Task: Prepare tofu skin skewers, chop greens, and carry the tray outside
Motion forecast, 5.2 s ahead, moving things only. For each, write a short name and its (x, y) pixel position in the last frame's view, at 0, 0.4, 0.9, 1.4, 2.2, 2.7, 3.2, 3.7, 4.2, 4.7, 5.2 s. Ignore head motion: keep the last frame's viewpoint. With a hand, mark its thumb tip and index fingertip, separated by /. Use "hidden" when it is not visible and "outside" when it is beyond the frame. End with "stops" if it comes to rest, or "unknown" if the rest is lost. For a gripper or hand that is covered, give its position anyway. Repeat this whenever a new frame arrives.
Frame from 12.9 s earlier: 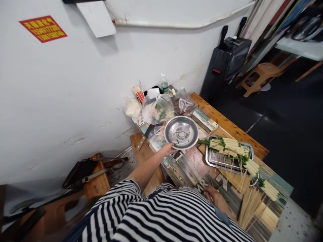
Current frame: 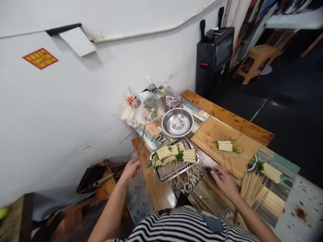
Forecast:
dark cleaver: hidden (263, 163) (247, 154) (238, 150) (234, 146) (260, 152) (239, 155) (233, 154) (227, 150) (255, 155) outside
tofu skin roll skewer: (225, 145) (225, 145) (228, 147) (227, 147) (227, 145) (236, 149) (228, 156) (225, 156) (225, 156) (219, 178) (211, 204)
right hand: (214, 171)/(213, 169) (252, 177)/(241, 173) (252, 169)/(250, 171) (245, 163)/(245, 165) (240, 159)/(241, 161) (264, 165)/(263, 168) (252, 171)/(252, 172) (247, 165)/(248, 167) (239, 160)/(240, 161) (267, 169)/(267, 173) outside

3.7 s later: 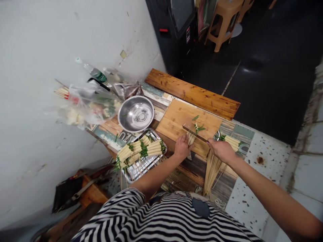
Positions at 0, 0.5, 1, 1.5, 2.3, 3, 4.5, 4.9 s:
dark cleaver: (196, 135) (191, 132) (215, 132) (275, 164) (224, 147) (194, 137) (214, 123) (200, 140)
tofu skin roll skewer: (190, 138) (190, 139) (185, 161) (180, 185) stops
tofu skin roll skewer: (232, 143) (232, 143) (232, 143) (232, 143) (236, 143) (187, 137) (200, 147) (192, 143)
left hand: (193, 144)/(189, 135) (193, 145)/(189, 136) (187, 186)/(194, 177) (215, 157)/(219, 151) (228, 145)/(236, 135) (186, 143)/(183, 134) (200, 157)/(207, 156) (188, 154)/(195, 159)
right hand: (208, 144)/(210, 144) (201, 140)/(204, 140) (223, 144)/(225, 146) (275, 177)/(272, 184) unknown

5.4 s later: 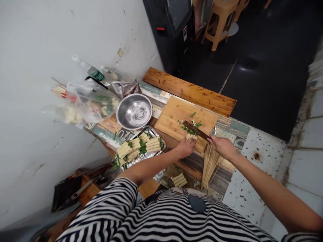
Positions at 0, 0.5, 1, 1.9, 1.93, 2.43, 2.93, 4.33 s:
dark cleaver: (196, 130) (196, 135) (196, 135) (192, 134) (190, 133) (197, 129) (203, 137) (193, 132)
tofu skin roll skewer: (191, 137) (191, 139) (191, 139) (191, 139) (191, 139) (193, 160) (192, 177) (192, 177)
tofu skin roll skewer: (153, 145) (153, 145) (153, 145) (153, 145) (153, 145) (153, 145) (153, 145) (186, 131)
left hand: (193, 148)/(194, 146) (192, 150)/(194, 146) (192, 149)/(193, 146) (193, 149)/(192, 146) (192, 149)/(192, 146) (195, 170)/(195, 166) (169, 157)/(171, 149) (188, 136)/(183, 129)
right hand: (208, 141)/(212, 141) (208, 143)/(212, 143) (209, 143)/(212, 143) (203, 140)/(207, 140) (202, 139)/(206, 139) (207, 137)/(211, 138) (210, 147)/(214, 149) (202, 140)/(206, 142)

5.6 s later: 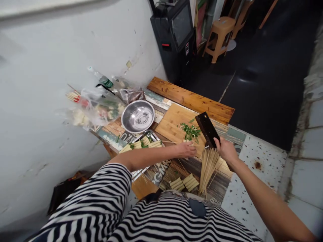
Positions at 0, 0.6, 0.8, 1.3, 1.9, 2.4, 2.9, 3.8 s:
dark cleaver: (208, 130) (193, 140) (192, 141) (192, 141) (187, 134) (201, 135) (208, 141) (200, 139)
tofu skin roll skewer: (188, 143) (189, 145) (189, 146) (189, 146) (189, 146) (189, 155) (184, 180) (182, 181)
tofu skin roll skewer: (155, 145) (155, 145) (155, 145) (155, 145) (155, 145) (155, 145) (155, 145) (174, 140)
left hand: (192, 154)/(194, 156) (188, 155)/(192, 149) (188, 154)/(191, 148) (188, 154)/(191, 148) (190, 156)/(192, 151) (185, 155)/(192, 150) (182, 177)/(191, 183) (174, 146)/(171, 137)
right hand: (214, 139)/(216, 142) (202, 147)/(206, 148) (202, 148)/(206, 148) (203, 148)/(206, 148) (196, 140)/(199, 140) (209, 144)/(213, 146) (214, 150)/(216, 152) (206, 146)/(209, 149)

